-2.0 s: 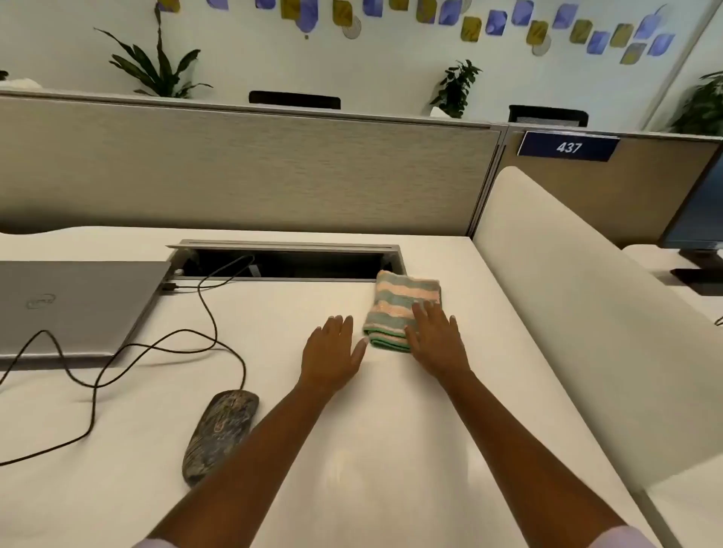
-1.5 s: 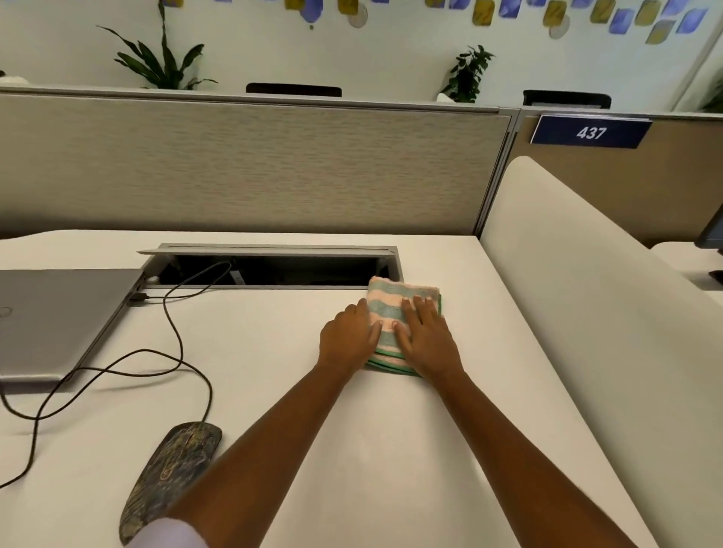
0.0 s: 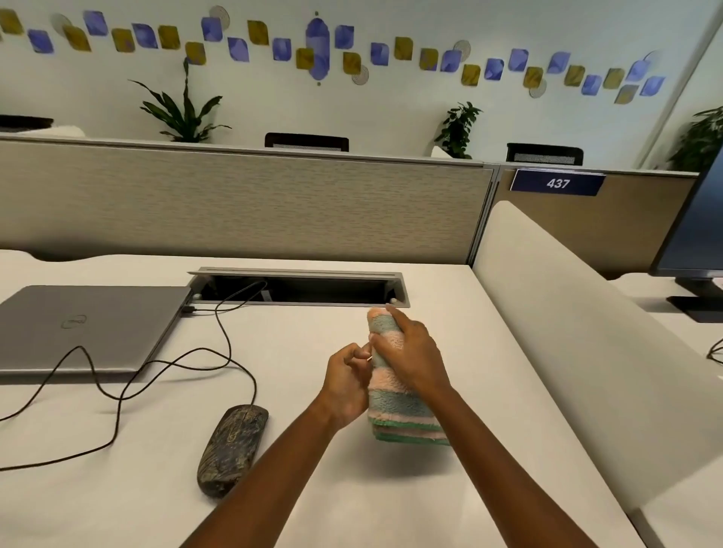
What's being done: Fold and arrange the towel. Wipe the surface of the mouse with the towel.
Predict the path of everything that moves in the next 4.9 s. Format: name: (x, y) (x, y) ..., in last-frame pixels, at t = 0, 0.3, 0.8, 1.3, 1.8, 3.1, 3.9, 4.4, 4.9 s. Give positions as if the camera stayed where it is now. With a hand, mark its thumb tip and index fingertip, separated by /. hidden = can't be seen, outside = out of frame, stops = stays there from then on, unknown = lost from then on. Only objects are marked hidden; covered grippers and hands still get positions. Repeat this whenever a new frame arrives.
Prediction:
green and pink striped towel: (400, 384) (383, 406) (292, 449) (292, 436) (288, 444) (277, 420) (277, 430) (270, 450) (268, 448)
left hand: (371, 355)/(393, 348) (356, 361)/(374, 361) (219, 412)/(214, 377) (208, 457)/(211, 400) (214, 503)/(228, 401) (211, 503)/(223, 396) (219, 502)/(215, 390) stops
right hand: (372, 331)/(388, 300) (354, 356)/(357, 321) (252, 434)/(222, 396) (220, 433)/(254, 380) (225, 433)/(245, 396) (260, 376)/(262, 368) (247, 395)/(257, 385) (219, 477)/(228, 444) (216, 466)/(219, 437)

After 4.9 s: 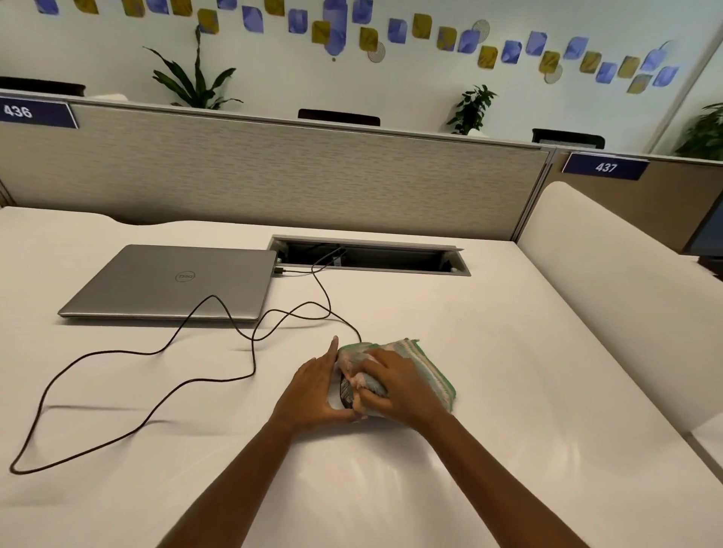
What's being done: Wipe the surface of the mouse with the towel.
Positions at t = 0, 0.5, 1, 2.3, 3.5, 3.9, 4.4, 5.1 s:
green and pink striped towel: (399, 376) (402, 360) (404, 368) (402, 369) (401, 379) (409, 362) (417, 368) (423, 373)
right hand: (358, 388)/(353, 368) (371, 341)/(374, 331) (350, 362)/(348, 345) (358, 377)/(354, 360) (367, 399)/(360, 376) (355, 343)/(358, 335) (368, 350)/(373, 351) (398, 352)/(396, 344)

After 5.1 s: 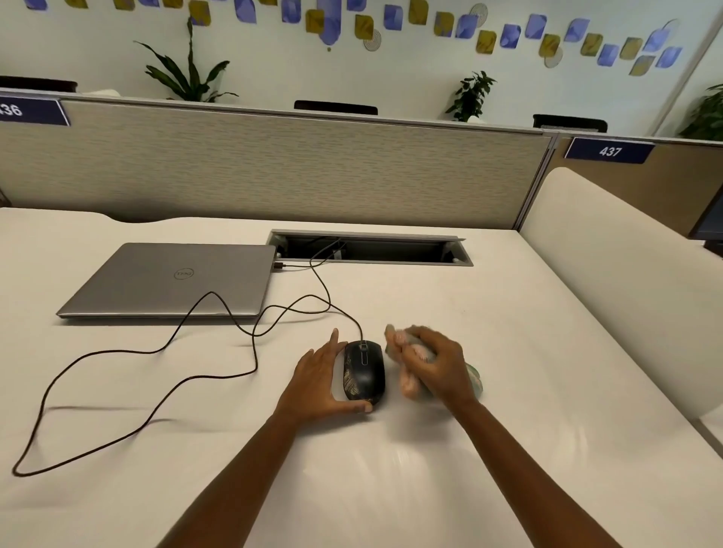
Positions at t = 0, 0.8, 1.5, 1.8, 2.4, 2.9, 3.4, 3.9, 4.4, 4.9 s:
green and pink striped towel: (427, 365) (395, 363) (387, 367) (386, 356) (386, 362) (380, 377) (410, 383) (375, 375) (396, 392) (391, 373)
black wired computer mouse: (364, 372) (353, 380) (353, 379) (361, 375) (352, 374) (347, 366) (357, 371) (343, 371) (355, 371) (358, 372)
left hand: (374, 410)/(339, 328) (371, 404)/(334, 324) (373, 406)/(327, 323) (372, 404)/(331, 323) (377, 407)/(345, 325) (373, 410)/(334, 320) (373, 410)/(336, 324) (363, 401)/(326, 319) (375, 411)/(331, 322) (373, 407)/(337, 322)
right hand: (401, 345)/(399, 337) (341, 361)/(351, 342) (341, 356)/(349, 340) (342, 336)/(358, 327) (347, 343)/(354, 332) (357, 398)/(345, 373) (394, 379)/(388, 364) (341, 390)/(333, 363) (382, 414)/(377, 397) (363, 353)/(362, 320)

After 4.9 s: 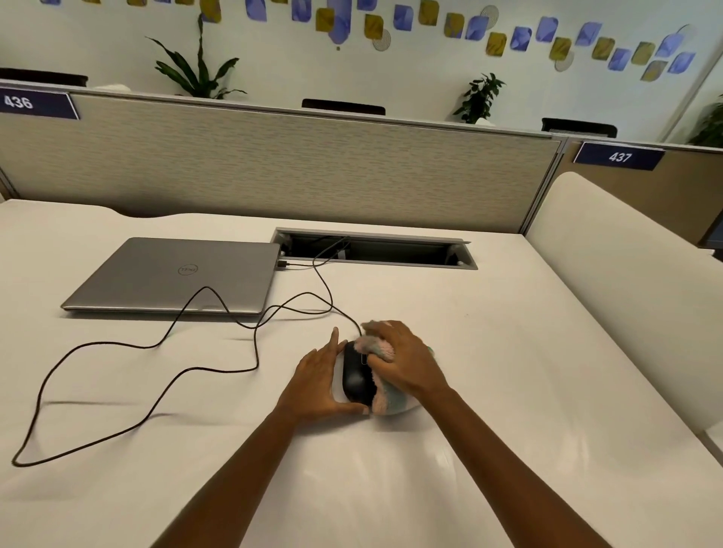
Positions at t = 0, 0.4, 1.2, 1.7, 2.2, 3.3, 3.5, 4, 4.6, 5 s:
green and pink striped towel: (392, 375) (390, 350) (388, 352) (370, 364) (371, 394) (384, 383) (385, 365) (393, 392) (392, 368) (378, 377)
black wired computer mouse: (359, 374) (362, 372) (363, 373) (359, 377) (351, 357) (351, 359) (359, 374) (357, 368) (360, 378) (359, 376)
left hand: (373, 409)/(340, 323) (372, 410)/(337, 326) (374, 409)/(343, 326) (375, 400)/(351, 332) (363, 391)/(332, 324) (367, 405)/(341, 325) stops
right hand: (364, 355)/(364, 321) (371, 328)/(384, 305) (379, 348)/(370, 322) (345, 334)/(363, 336) (370, 415)/(359, 373) (389, 385)/(368, 367) (372, 350)/(368, 332) (402, 395)/(380, 379) (377, 359)/(359, 344) (381, 368)/(351, 357)

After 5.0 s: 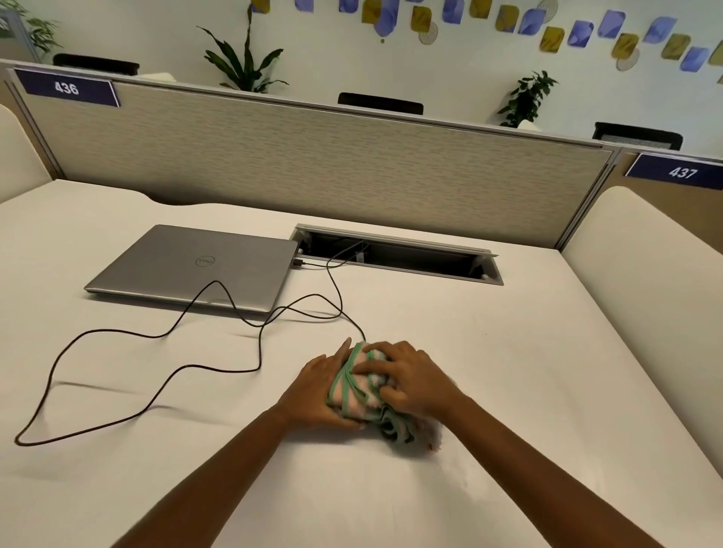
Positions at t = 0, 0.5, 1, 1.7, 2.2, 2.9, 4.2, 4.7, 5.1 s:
green and pink striped towel: (380, 395) (387, 376) (391, 407) (390, 373) (382, 398) (390, 397) (421, 422) (417, 397) (439, 451)
black wired computer mouse: (360, 391) (360, 389) (356, 372) (360, 388) (359, 388) (357, 388) (361, 383) stops
left hand: (367, 423)/(351, 336) (369, 418)/(351, 339) (366, 419)/(346, 335) (370, 417)/(358, 347) (366, 415)/(349, 338) (342, 370)/(353, 354) (338, 369)/(362, 355) (356, 396)/(364, 357) (357, 396)/(363, 354)
right hand: (382, 387)/(354, 369) (376, 351)/(363, 337) (393, 419)/(367, 389) (344, 350)/(348, 342) (355, 422)/(345, 400) (370, 378)/(370, 363) (390, 401)/(389, 368) (390, 365)/(395, 340) (398, 442)/(387, 412)

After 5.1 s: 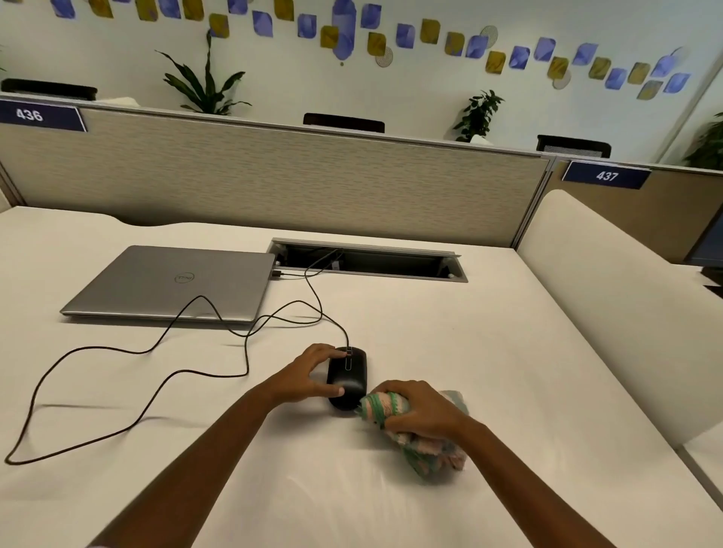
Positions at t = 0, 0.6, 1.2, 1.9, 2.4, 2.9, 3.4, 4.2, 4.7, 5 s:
green and pink striped towel: (420, 429) (365, 366) (375, 390) (426, 388) (417, 389) (413, 383) (411, 396) (412, 397) (402, 404) (423, 378)
black wired computer mouse: (348, 377) (345, 383) (346, 392) (360, 379) (361, 382) (355, 374) (351, 370) (346, 373) (336, 357) (326, 354)
left hand: (343, 390)/(346, 352) (337, 393)/(315, 337) (338, 393)/(315, 339) (379, 384)/(344, 356) (379, 372)/(341, 356) (373, 371)/(353, 377) (370, 367)/(354, 366) (370, 353)/(363, 367) (358, 333)/(335, 347) (347, 335)/(319, 340)
right hand: (384, 425)/(372, 400) (324, 344)/(337, 332) (349, 391)/(347, 367) (418, 362)/(420, 344) (400, 359)/(403, 344) (397, 348)/(395, 334) (380, 367)/(374, 352) (370, 390)/(368, 363) (366, 435)/(358, 410) (407, 339)/(418, 314)

